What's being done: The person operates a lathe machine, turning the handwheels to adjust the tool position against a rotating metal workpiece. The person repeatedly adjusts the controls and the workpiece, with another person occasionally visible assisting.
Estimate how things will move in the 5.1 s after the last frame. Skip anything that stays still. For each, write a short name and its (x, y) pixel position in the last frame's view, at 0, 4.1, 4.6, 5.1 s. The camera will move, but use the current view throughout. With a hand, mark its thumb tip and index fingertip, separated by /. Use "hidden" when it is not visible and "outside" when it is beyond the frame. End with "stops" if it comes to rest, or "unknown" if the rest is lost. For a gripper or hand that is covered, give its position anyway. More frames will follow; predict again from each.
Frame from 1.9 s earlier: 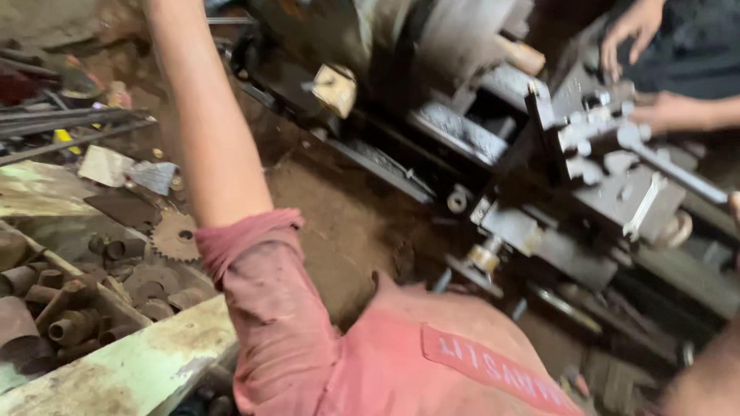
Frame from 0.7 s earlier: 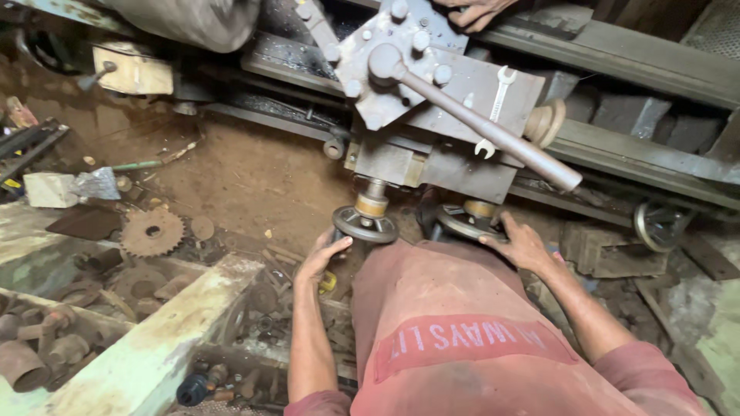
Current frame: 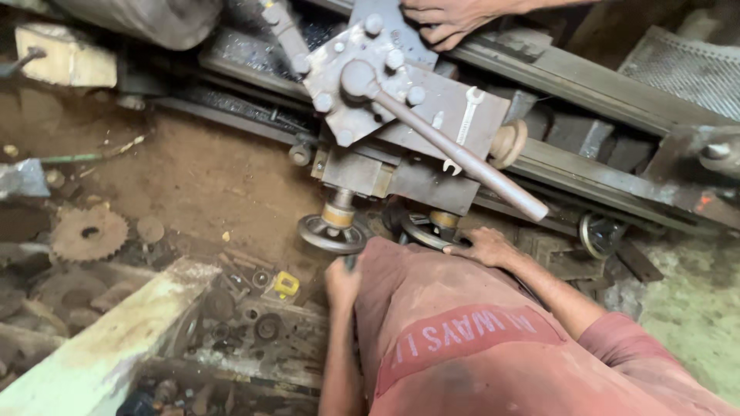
left hand: (355, 252)/(345, 255) (370, 260)/(324, 239) (372, 258)/(325, 240) (368, 253)/(324, 233)

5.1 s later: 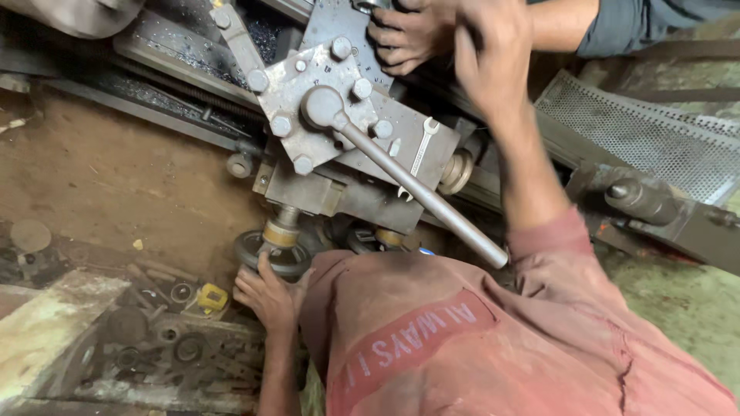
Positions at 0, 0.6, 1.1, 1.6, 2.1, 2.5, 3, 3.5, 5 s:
spoked handwheel with brass dial: (272, 254) (271, 251) (268, 249) (272, 247) (271, 248) (268, 252) (279, 232) (277, 232) (281, 237)
left hand: (311, 271)/(263, 250) (297, 269)/(248, 237) (285, 266)/(228, 244) (285, 264)/(260, 250) (311, 260)/(277, 261) (300, 257)/(286, 251) (317, 246)/(297, 249) (315, 247)/(293, 255) (306, 234)/(294, 228)
right hand: (467, 31)/(464, 17) (461, 154)/(460, 144) (448, 150)/(452, 135) (451, 197)/(458, 185) (392, 266)/(390, 259) (291, 299)/(272, 291) outside outside (254, 263)/(237, 234)

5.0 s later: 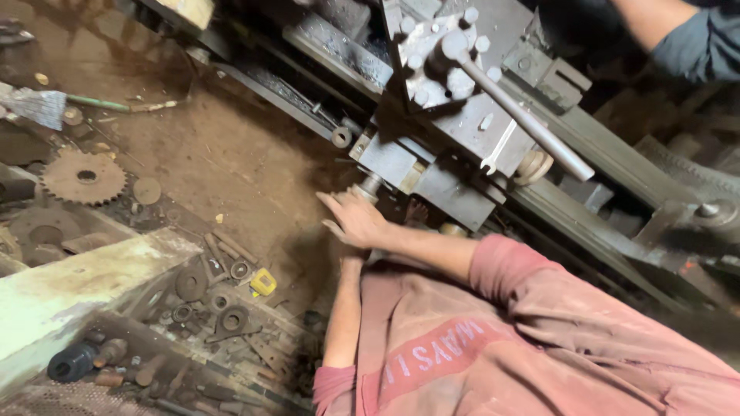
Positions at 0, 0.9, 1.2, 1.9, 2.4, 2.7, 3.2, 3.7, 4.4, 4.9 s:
spoked handwheel with brass dial: (353, 216) (344, 210) (343, 209) (348, 213) (344, 218) (346, 209) (346, 213) (342, 214) (347, 222) (342, 229)
left hand: (372, 223)/(362, 217) (329, 196)/(342, 188) (327, 193)/(342, 185) (367, 231)/(336, 205) (354, 234)/(338, 230) (367, 237)/(360, 237) (354, 204)/(357, 200) (320, 189)/(350, 194) (370, 229)/(352, 217) (364, 247)/(349, 238)
right hand: (328, 226)/(321, 197) (348, 232)/(331, 216) (341, 230)/(327, 202) (375, 232)/(369, 205) (306, 209)/(323, 192) (310, 211)/(318, 195) (350, 228)/(326, 210) (360, 234)/(337, 214) (327, 214)/(322, 195) (322, 221)/(317, 211)

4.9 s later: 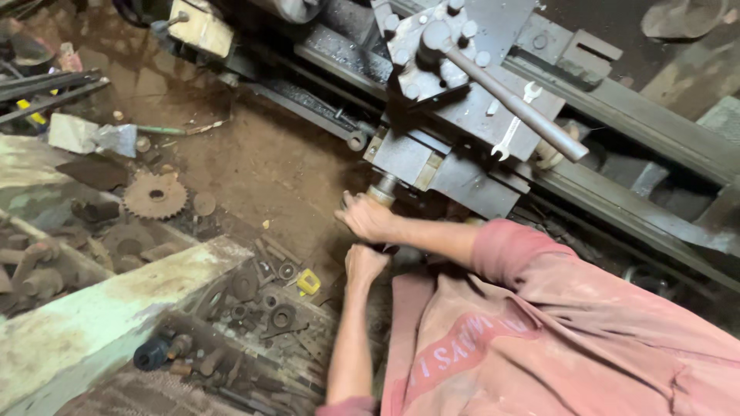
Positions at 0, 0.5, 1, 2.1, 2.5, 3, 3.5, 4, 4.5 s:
spoked handwheel with brass dial: (368, 229) (374, 220) (375, 219) (383, 214) (382, 211) (380, 211) (374, 206) (371, 209) (370, 211)
dark steel carriage handwheel: hidden (465, 238) (478, 246) (481, 242) (479, 236) (474, 235) (456, 224) (462, 232) (468, 236)
left hand: (391, 246)/(377, 237) (387, 222)/(378, 222) (376, 226)/(369, 211) (395, 229)/(387, 227) (381, 210)/(370, 206) (419, 217)/(366, 207) (405, 206)/(366, 201) (401, 206)/(365, 206) (382, 207)/(381, 230)
right hand: (346, 223)/(341, 214) (471, 248)/(473, 235) (486, 258)/(502, 238) (484, 252)/(494, 230) (481, 247)/(486, 230) (478, 243)/(483, 229) (447, 212)/(449, 200) (468, 246)/(467, 235) (472, 248)/(474, 235)

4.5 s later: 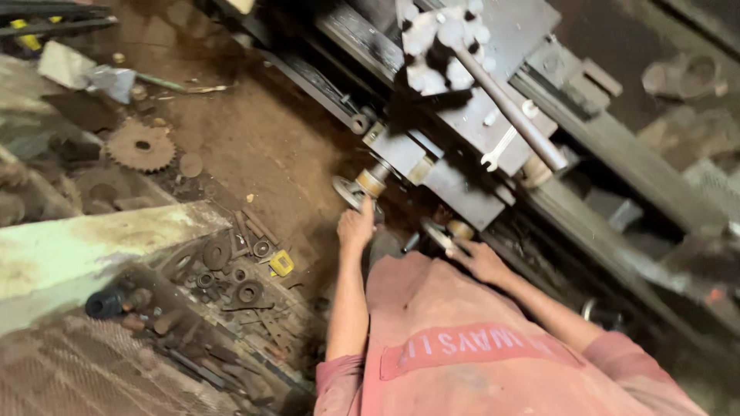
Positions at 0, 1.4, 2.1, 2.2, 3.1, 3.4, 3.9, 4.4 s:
silver open-ended wrench: (506, 139) (506, 139) (506, 139) (506, 139) (506, 139) (495, 163) (481, 196) (477, 179)
left hand: (370, 197)/(364, 220) (353, 205)/(344, 206) (377, 221)/(372, 226) (363, 203)/(362, 206) (347, 202)/(345, 178) (358, 211)/(343, 180) stops
right hand: (449, 252)/(453, 241) (452, 258)/(459, 246) (346, 212)/(345, 188) (323, 185)/(331, 170) (480, 204)/(483, 176) unknown

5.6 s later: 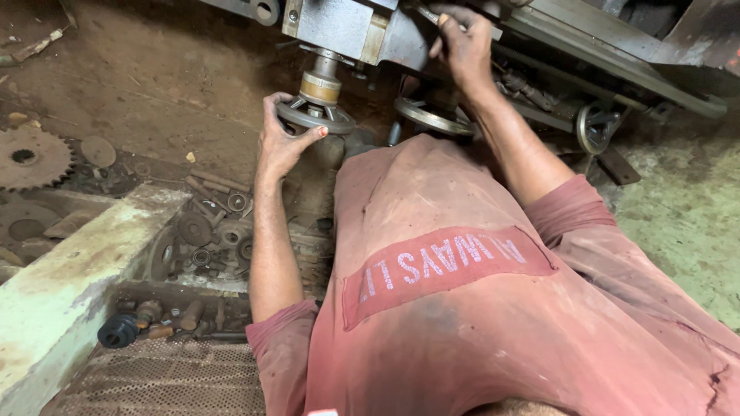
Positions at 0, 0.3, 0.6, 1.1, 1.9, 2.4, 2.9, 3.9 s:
silver open-ended wrench: (445, 21) (417, 32) (419, 34) (416, 33) (422, 32) (405, 29) (424, 25) (415, 28)
left hand: (328, 131)/(288, 97) (327, 131)/(288, 96) (329, 130)/(288, 96) (332, 130)/(290, 95) (340, 132)/(294, 100) stops
right hand: (444, 15)/(436, 19) (424, 32)/(421, 13) (433, 36)/(430, 13) (422, 39)/(422, 9) (432, 61)/(434, 31) (416, 39)/(413, 14) (436, 46)/(431, 22) (426, 38)/(422, 14)

